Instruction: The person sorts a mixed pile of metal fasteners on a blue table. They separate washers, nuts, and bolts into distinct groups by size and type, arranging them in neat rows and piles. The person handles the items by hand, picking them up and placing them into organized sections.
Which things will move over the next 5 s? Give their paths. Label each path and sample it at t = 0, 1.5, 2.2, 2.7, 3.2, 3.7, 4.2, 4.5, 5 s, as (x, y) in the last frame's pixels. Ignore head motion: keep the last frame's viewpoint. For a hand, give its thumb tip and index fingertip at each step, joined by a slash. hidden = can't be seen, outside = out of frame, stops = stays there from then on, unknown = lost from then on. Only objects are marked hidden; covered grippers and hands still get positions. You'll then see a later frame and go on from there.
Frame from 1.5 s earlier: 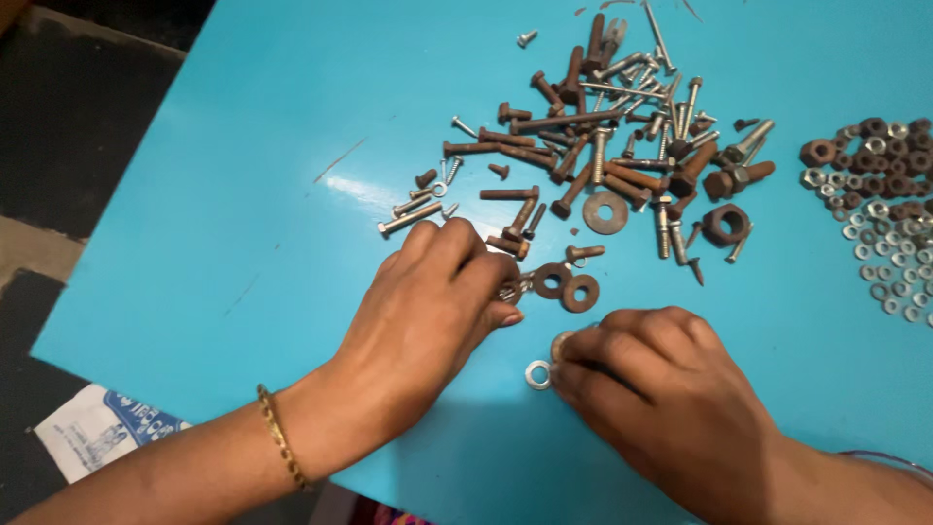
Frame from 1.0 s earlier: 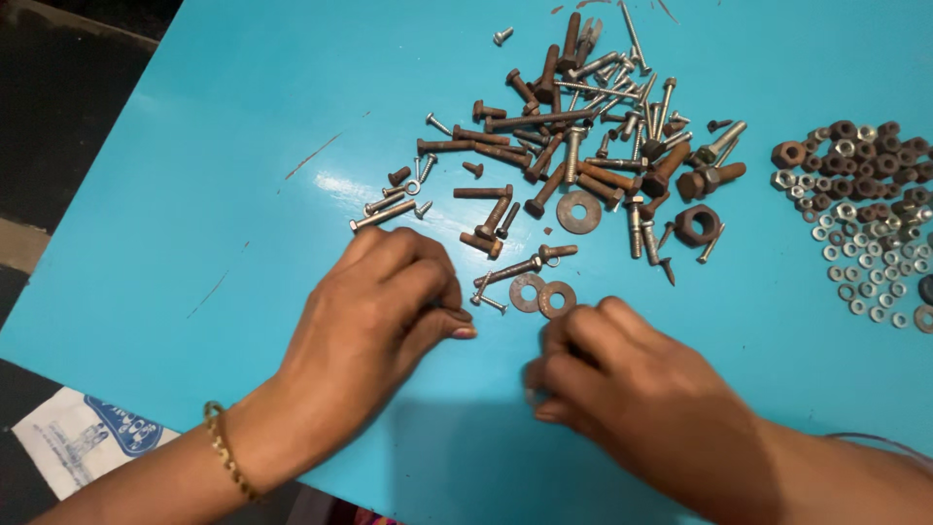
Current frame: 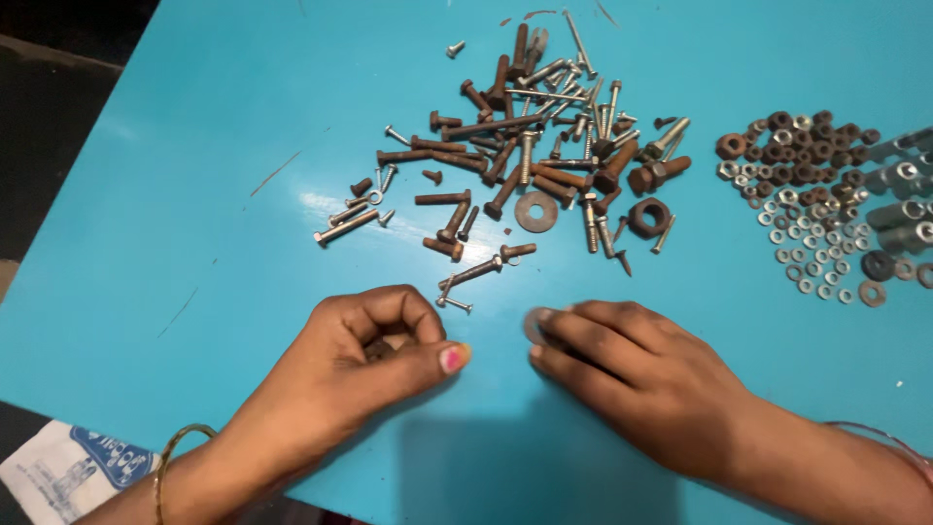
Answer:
dark rusty flat washer: (538, 325) outside outside outside outside outside outside outside outside
large grey-brown flat washer: (535, 211) outside outside outside outside outside outside outside outside
left hand: (461, 355)/(439, 374) (905, 408)/outside outside outside outside outside outside outside outside
right hand: (585, 391)/(539, 348) outside outside outside outside outside outside outside outside

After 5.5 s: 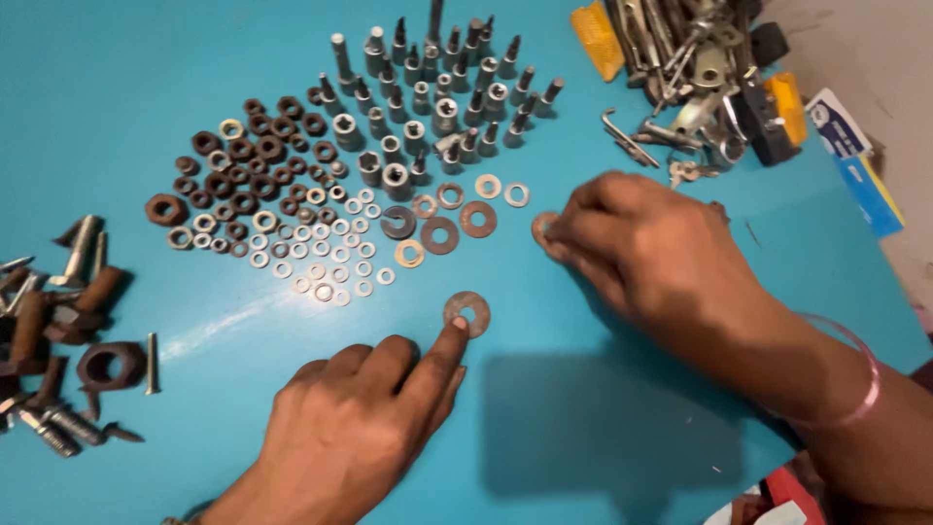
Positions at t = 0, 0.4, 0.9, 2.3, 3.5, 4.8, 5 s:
mottled brassy washer: (548, 229) (528, 167) (508, 141) stops
large grey-brown flat washer: (466, 314) (468, 311) (474, 305) (499, 209) stops
thin dark ring washer: hidden hidden hidden (557, 273) (505, 166) stops
large rusty hex nut: (112, 366) (112, 366) (112, 366) (112, 366) (112, 366) (277, 357) (228, 286)
left hand: (446, 378)/(454, 322) (451, 383)/(457, 315) (423, 381)/(448, 315) (482, 459)/(459, 429) (473, 493)/(452, 375) outside/(319, 524) outside/(323, 516)
right hand: (555, 255)/(556, 239) (554, 187)/(549, 157) (486, 346)/(465, 311) (627, 335)/(561, 264) (517, 254)/(501, 223) (261, 389)/(229, 364) (236, 264)/(176, 192)

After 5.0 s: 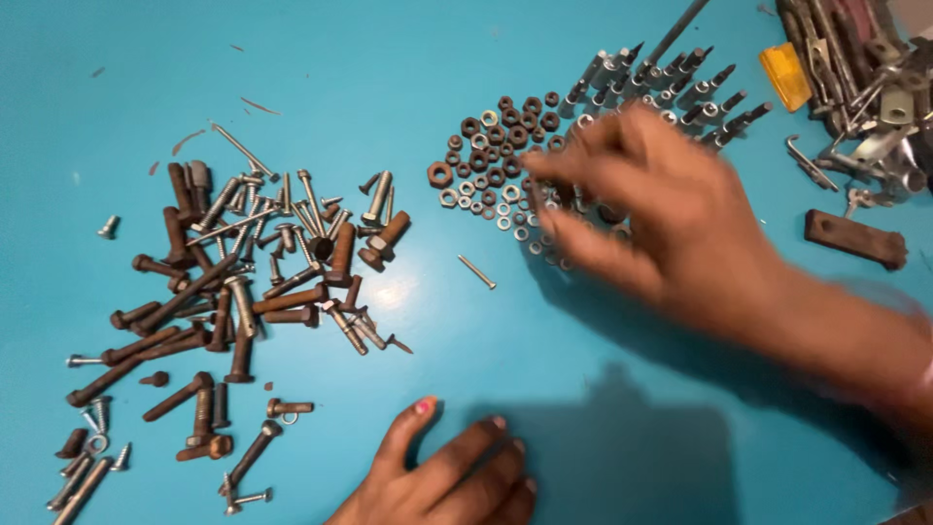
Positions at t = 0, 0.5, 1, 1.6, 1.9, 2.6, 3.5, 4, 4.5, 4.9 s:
large rusty hex nut: (495, 254) (415, 127) (414, 136) stops
pile of mixed bolts and screws: (233, 284) (233, 284) (233, 284) (223, 306) (270, 322) (370, 373) (384, 358) (391, 351) (366, 405) (366, 405)
rusty hex bolt: hidden hidden hidden hidden hidden hidden (433, 415) (433, 415) (414, 328) (398, 253)
left hand: (508, 503)/(521, 486) (487, 507)/(504, 469) outside (190, 469)/outside (241, 392)/(133, 237) (397, 431)/(254, 298) (330, 286)/(316, 192) (351, 301)/(361, 224) (353, 304)/(363, 220) (294, 265)/(334, 218)
right hand: (557, 229)/(541, 162) (407, 154)/(396, 122) (334, 330)/(285, 246) (137, 248)/(105, 196) (203, 300)/(167, 252) (302, 357)/(248, 285) (365, 268)/(331, 224) (473, 434)/(445, 375) (488, 420)/(464, 396) (471, 432)/(466, 407)

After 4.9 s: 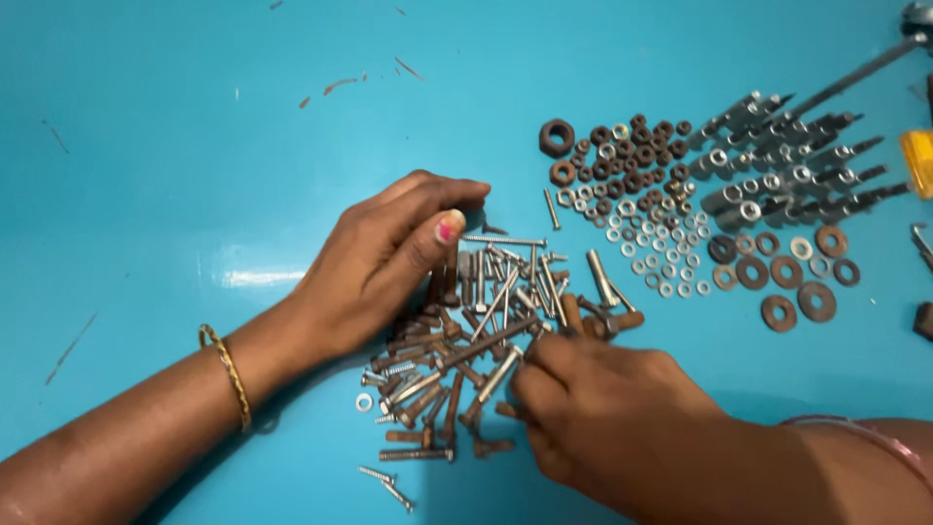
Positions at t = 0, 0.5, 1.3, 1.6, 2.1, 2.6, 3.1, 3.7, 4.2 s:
rusty hex bolt: (521, 237) (531, 141) (512, 123) (505, 118) (508, 126) (525, 122) stops
shorter rusty hex bolt: hidden hidden (478, 137) (483, 136) (492, 133) (501, 131) stops
thick rusty bolt: (614, 325) (614, 325) (614, 325) (614, 325) (614, 325) (610, 277) (606, 220) (587, 302) (592, 304)
grey hex nut: (609, 325) (609, 325) (609, 325) (609, 325) (609, 325) (608, 277) (606, 226) (594, 303) hidden
left hand: (454, 220)/(480, 191) (458, 125)/(492, 136) (470, 167)/(468, 105) (467, 146)/(470, 113) (476, 151)/(478, 121) (455, 147)/(447, 59) (555, 169)/(565, 123) (568, 312)/(601, 269) (581, 314)/(601, 280)
right hand: (539, 433)/(543, 406) (550, 173)/(545, 145) (505, 126)/(492, 103) (498, 97)/(506, 76) (497, 134)/(492, 92) (598, 354)/(595, 341) (634, 266)/(595, 229) (622, 293)/(584, 290) (615, 314)/(595, 290)

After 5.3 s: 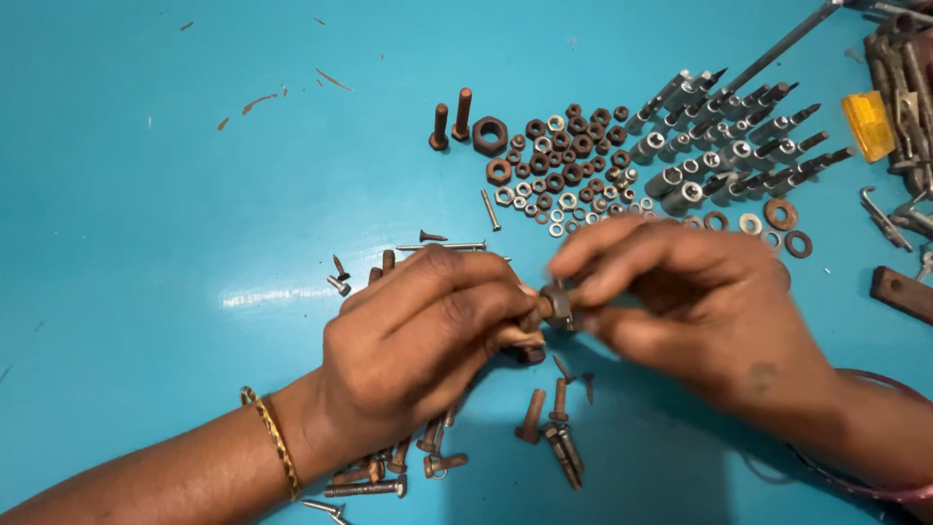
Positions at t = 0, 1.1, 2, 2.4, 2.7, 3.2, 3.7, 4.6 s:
thick rusty bolt: (545, 308) (557, 294) (566, 305) (561, 297) (567, 296) (557, 292) (555, 305) (554, 289)
grey hex nut: (558, 308) (560, 294) (569, 307) (565, 296) (570, 297) (559, 293) (563, 304) (580, 286)
left hand: (528, 324)/(517, 292) (517, 322)/(506, 290) (522, 324)/(517, 293) (517, 318)/(512, 283) (517, 314)/(512, 282) (511, 309)/(506, 275) (521, 318)/(516, 286) (511, 306)/(504, 274)
right hand: (590, 324)/(568, 278) (627, 309)/(609, 257) (590, 326)/(568, 283) (612, 306)/(601, 275) (597, 317)/(573, 271) (611, 279)/(580, 253) (591, 297)/(550, 309) (634, 262)/(595, 229)

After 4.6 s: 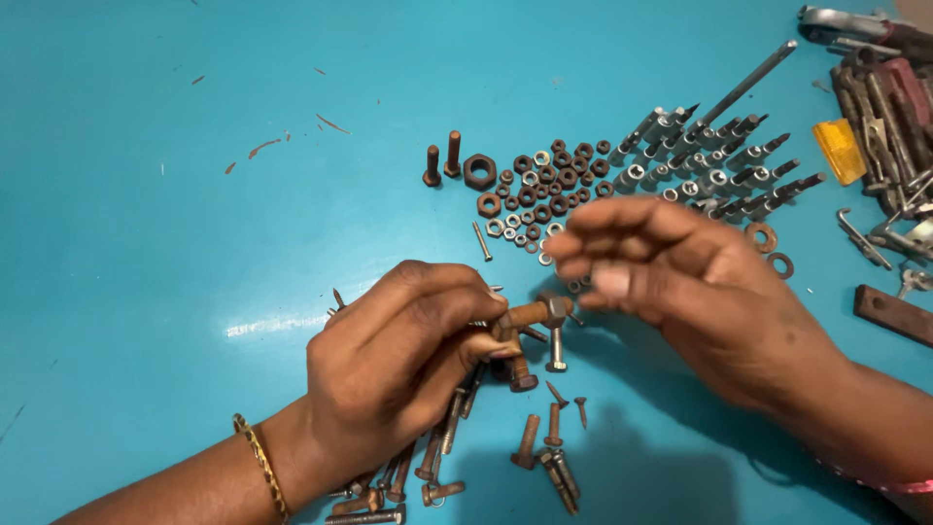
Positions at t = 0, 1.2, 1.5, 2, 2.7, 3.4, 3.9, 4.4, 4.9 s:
thick rusty bolt: (531, 314) (527, 313) (525, 318) (533, 326) (542, 331) (529, 325) (537, 324) (525, 311) (551, 334)
grey hex nut: (555, 309) (559, 307) (560, 314) (563, 321) (563, 327) (552, 319) (556, 319) (553, 311) (577, 335)
left hand: (496, 330)/(485, 301) (490, 331)/(480, 297) (497, 335)/(484, 304) (497, 340)/(488, 310) (514, 369)/(524, 326) (492, 359)/(501, 319) (504, 360)/(520, 298) (481, 361)/(503, 291) (506, 369)/(527, 306)
right hand: (614, 281)/(577, 250) (574, 338)/(554, 275) (572, 313)/(544, 281) (582, 274)/(541, 284) (574, 325)/(545, 312) (563, 329)/(530, 311) (565, 331)/(534, 292) (570, 332)/(553, 292) (589, 334)/(558, 295)

